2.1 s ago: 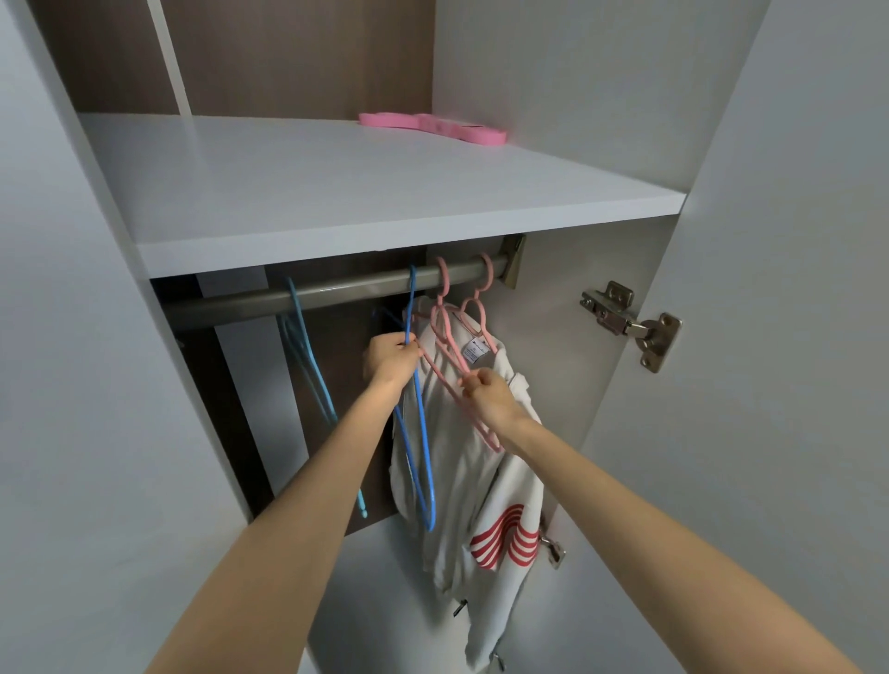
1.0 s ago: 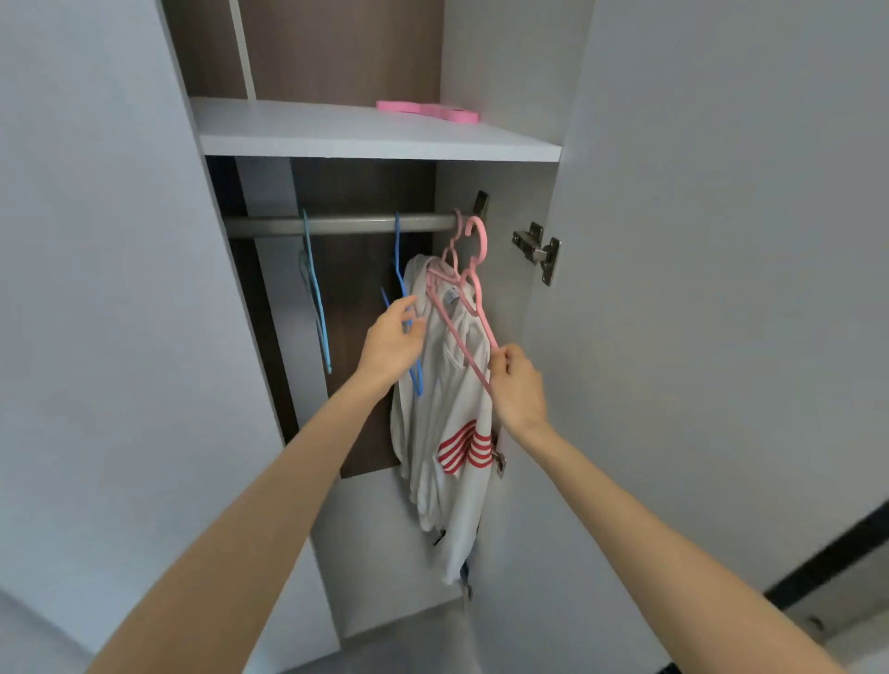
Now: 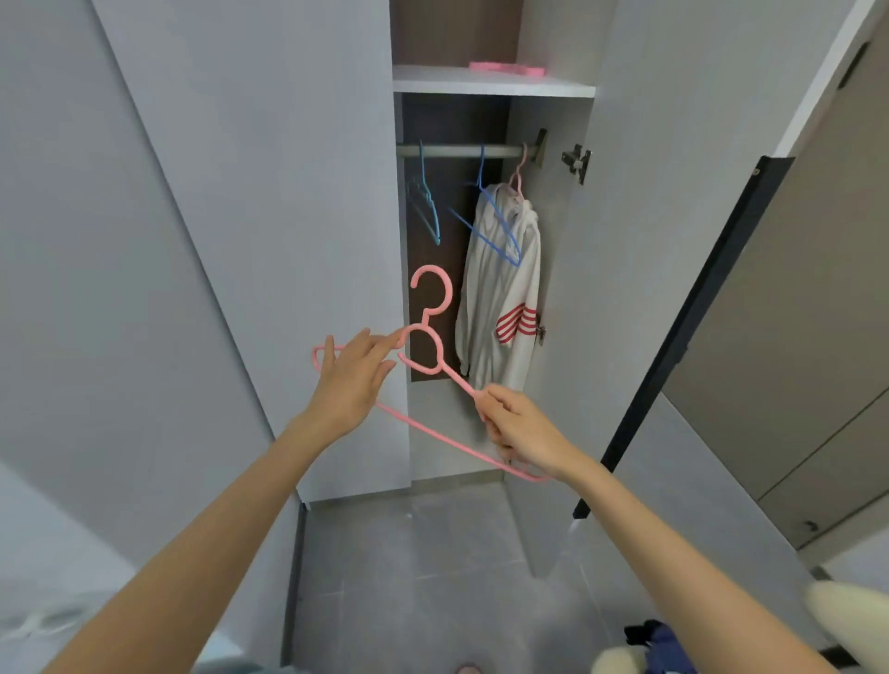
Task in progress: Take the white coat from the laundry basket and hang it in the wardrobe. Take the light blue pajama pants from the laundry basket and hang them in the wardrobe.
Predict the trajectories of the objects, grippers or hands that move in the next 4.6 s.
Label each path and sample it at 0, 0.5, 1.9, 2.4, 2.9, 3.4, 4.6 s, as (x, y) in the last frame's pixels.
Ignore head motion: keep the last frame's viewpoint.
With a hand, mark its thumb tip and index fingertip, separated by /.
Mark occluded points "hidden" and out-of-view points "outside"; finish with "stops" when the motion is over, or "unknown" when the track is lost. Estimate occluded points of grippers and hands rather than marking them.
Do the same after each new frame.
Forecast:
pink plastic hanger: (421, 378) (323, 568) outside outside outside outside (341, 400)
light blue pajama pants: hidden outside outside outside outside outside (299, 630)
left hand: (386, 357)/(400, 328) (286, 540)/(313, 507) outside outside outside outside (162, 554)/(154, 465)
right hand: (477, 395)/(488, 418) (346, 541)/(358, 569) outside outside outside outside (269, 394)/(342, 398)

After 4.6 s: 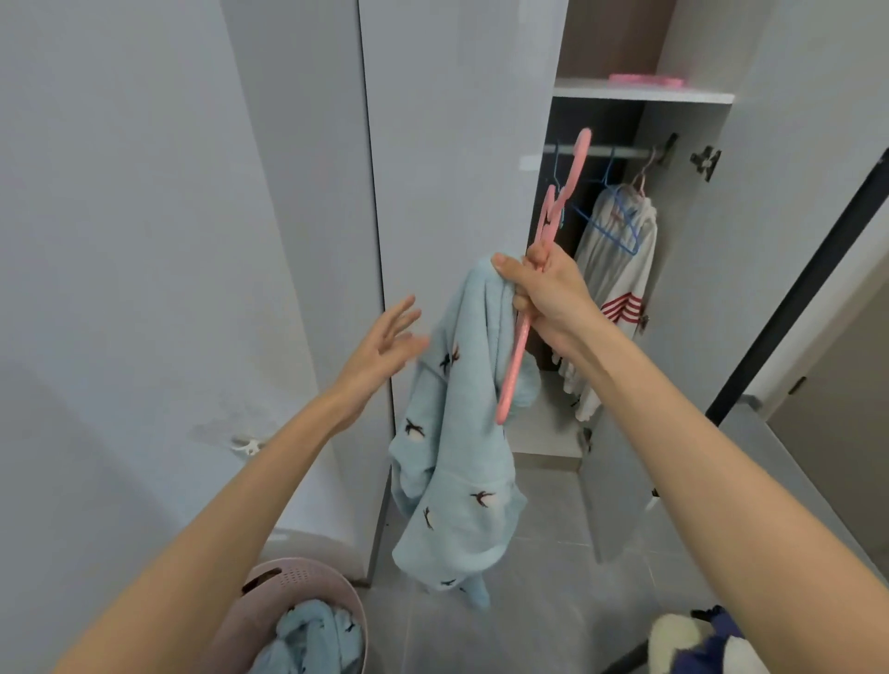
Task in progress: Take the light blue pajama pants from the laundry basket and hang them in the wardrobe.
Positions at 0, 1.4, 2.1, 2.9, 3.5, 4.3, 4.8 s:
pink plastic hanger: (538, 264) (494, 311) (496, 228) (554, 234) (595, 273) (576, 319) (554, 336)
light blue pajama pants: (461, 438) (394, 441) (448, 414) (458, 405) (447, 439) (458, 449) (405, 452)
left hand: (430, 333)/(419, 295) (386, 258)/(385, 267) (424, 311)/(454, 275) (398, 348)/(400, 329) (370, 349)/(367, 360) (454, 286)/(457, 297) (435, 278)/(403, 300)
right hand: (495, 257)/(539, 261) (458, 262)/(465, 253) (451, 203)/(457, 196) (516, 197)/(525, 193) (561, 245)/(573, 233) (579, 298)/(574, 277) (569, 315)/(547, 322)

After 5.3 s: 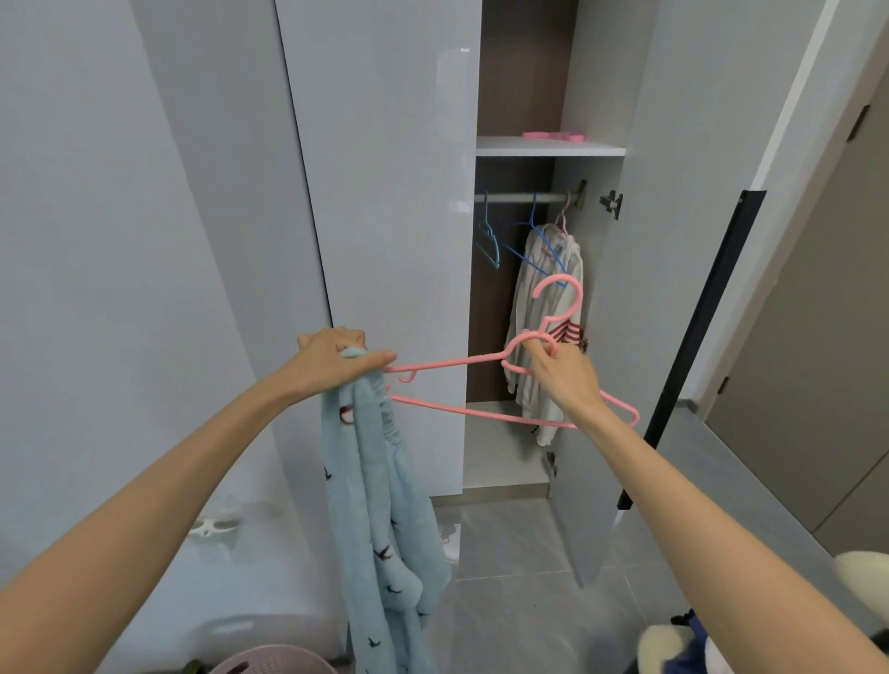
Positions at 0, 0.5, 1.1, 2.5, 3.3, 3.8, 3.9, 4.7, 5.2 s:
pink plastic hanger: (517, 375) (486, 390) (482, 389) (417, 377) (428, 342) (428, 348) (429, 344) (455, 333) (423, 316)
light blue pajama pants: (382, 514) (397, 523) (386, 519) (386, 514) (426, 475) (419, 504) (419, 505) (451, 483) (426, 480)
left hand: (400, 355)/(352, 374) (443, 375)/(385, 374) (446, 367)/(444, 333) (379, 362)/(369, 360) (379, 337)/(370, 343) (384, 333)/(373, 340) (384, 333)/(373, 340) (376, 328)/(367, 335) (352, 308)/(336, 335)
right hand: (525, 335)/(541, 373) (500, 346)/(506, 382) (499, 344)/(498, 378) (518, 451)/(517, 443) (505, 349)/(497, 312) (485, 366)/(486, 362) (490, 357)/(483, 354) (519, 349)/(508, 342) (524, 364)/(531, 346)

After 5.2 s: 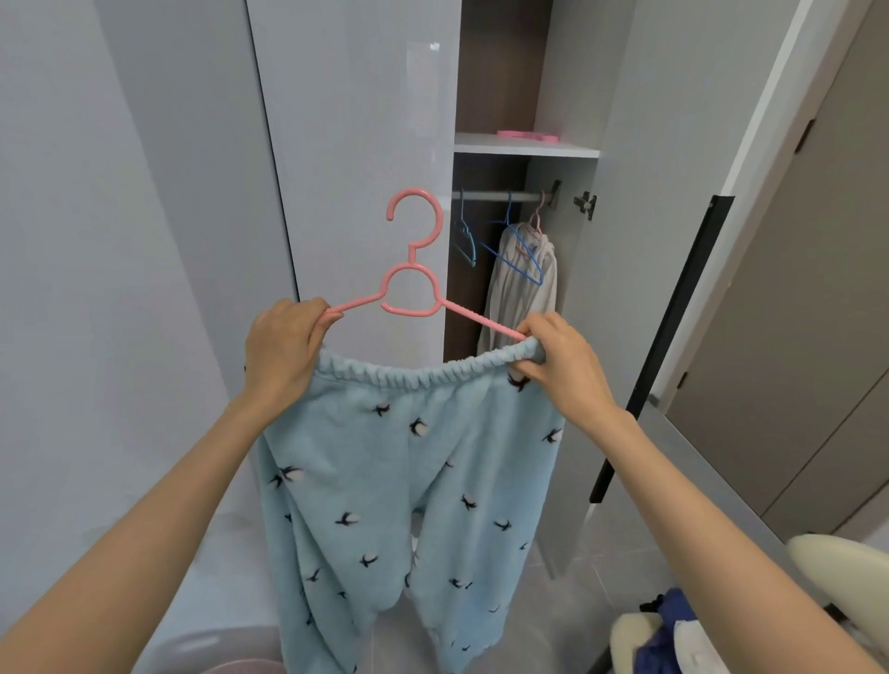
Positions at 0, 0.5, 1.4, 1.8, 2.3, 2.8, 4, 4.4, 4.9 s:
pink plastic hanger: (410, 315) (441, 325) (501, 300) (534, 278) (565, 246) (565, 233) (541, 216) (519, 207) (503, 202)
dark blue wire hanger: (514, 253) (514, 253) (514, 253) (514, 253) (514, 253) (513, 238) (485, 247) (459, 251) (465, 251)
light blue pajama pants: (414, 486) (417, 492) (475, 464) (510, 406) (561, 341) (560, 303) (539, 279) (511, 271) (489, 262)
left hand: (334, 307)/(316, 336) (364, 307)/(349, 330) (441, 317)/(445, 286) (478, 298)/(480, 279) (507, 258)/(506, 248) (520, 242)/(518, 237) (483, 245)/(491, 244) (463, 248)/(470, 247) (461, 246)/(463, 243)
right hand: (511, 365)/(519, 346) (477, 320)/(493, 346) (538, 302)/(525, 319) (562, 297)/(545, 294) (567, 258)/(566, 261) (574, 237)/(577, 248) (553, 220)/(556, 231) (528, 210)/(528, 223) (509, 204)/(509, 218)

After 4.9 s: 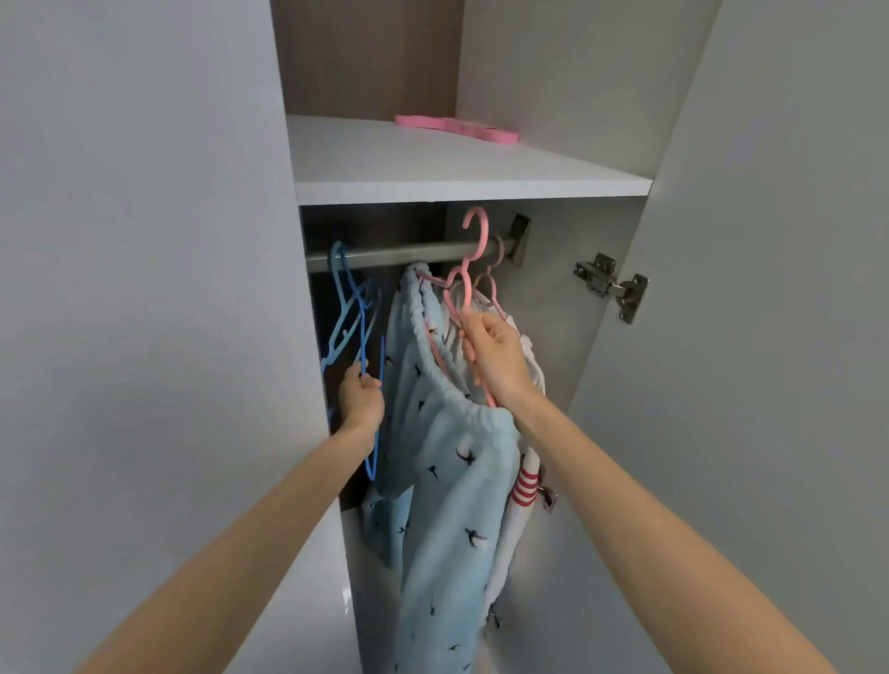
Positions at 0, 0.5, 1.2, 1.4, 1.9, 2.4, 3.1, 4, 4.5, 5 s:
pink plastic hanger: (458, 317) (440, 302) (441, 310) (440, 313) stops
dark blue wire hanger: (367, 354) (360, 352) (369, 348) (370, 351) (366, 352) (364, 350) (369, 350) (369, 366) (366, 384) (366, 384)
light blue pajama pants: (444, 479) (435, 429) (451, 441) (451, 445) (439, 447) (436, 464) (438, 428) (421, 567) stops
left hand: (361, 377)/(362, 361) (365, 364)/(355, 343) (375, 363)/(359, 334) (382, 374)/(362, 338) (391, 397)/(370, 372) (391, 420)/(384, 399) (398, 417)/(396, 398) (410, 452)/(371, 431) (405, 577)/(400, 531) unknown
right hand: (465, 307)/(473, 347) (440, 292)/(447, 325) (445, 310)/(445, 326) (442, 321)/(443, 329) (457, 420)/(468, 407) (457, 493)/(456, 500) (457, 449)/(452, 442) (478, 497)/(473, 494) (492, 576)/(478, 566) outside

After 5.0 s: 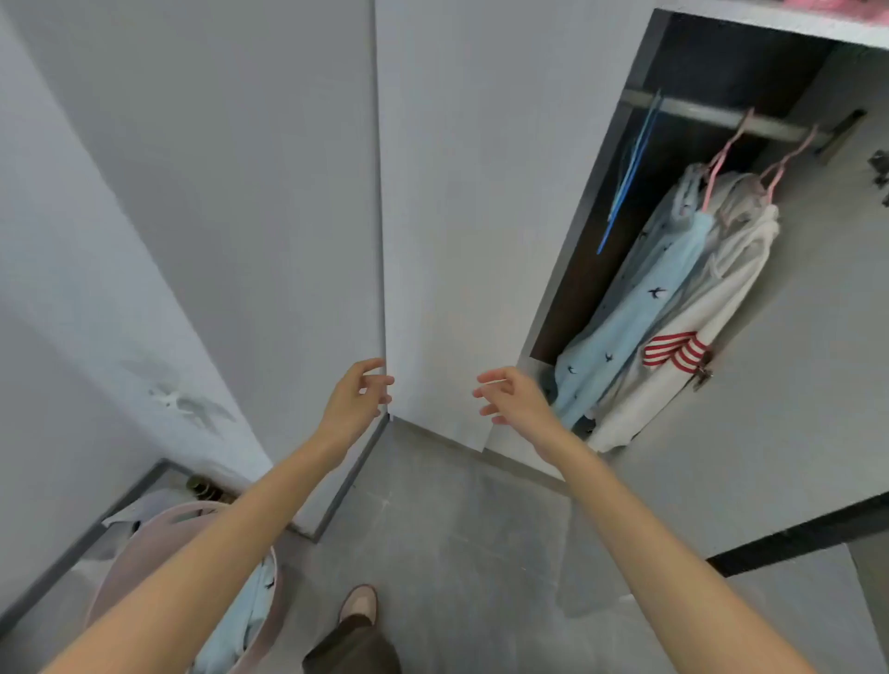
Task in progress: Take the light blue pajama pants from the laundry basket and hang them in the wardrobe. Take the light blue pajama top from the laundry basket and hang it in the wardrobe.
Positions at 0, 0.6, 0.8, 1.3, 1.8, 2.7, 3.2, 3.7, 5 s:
light blue pajama top: (236, 618) (236, 618) (236, 618) (236, 618) (236, 618) (161, 596) (63, 533) (57, 542) (516, 408)
left hand: (377, 376)/(386, 358) outside outside (21, 614)/(43, 596) (126, 617)/(138, 602) (33, 596)/(48, 579) outside outside (533, 273)/(527, 273)
right hand: (488, 390)/(479, 382) (156, 547)/(155, 539) (123, 572)/(127, 564) (180, 595)/(172, 597) (222, 614)/(226, 598) (149, 557)/(129, 557) outside outside (666, 327)/(636, 309)

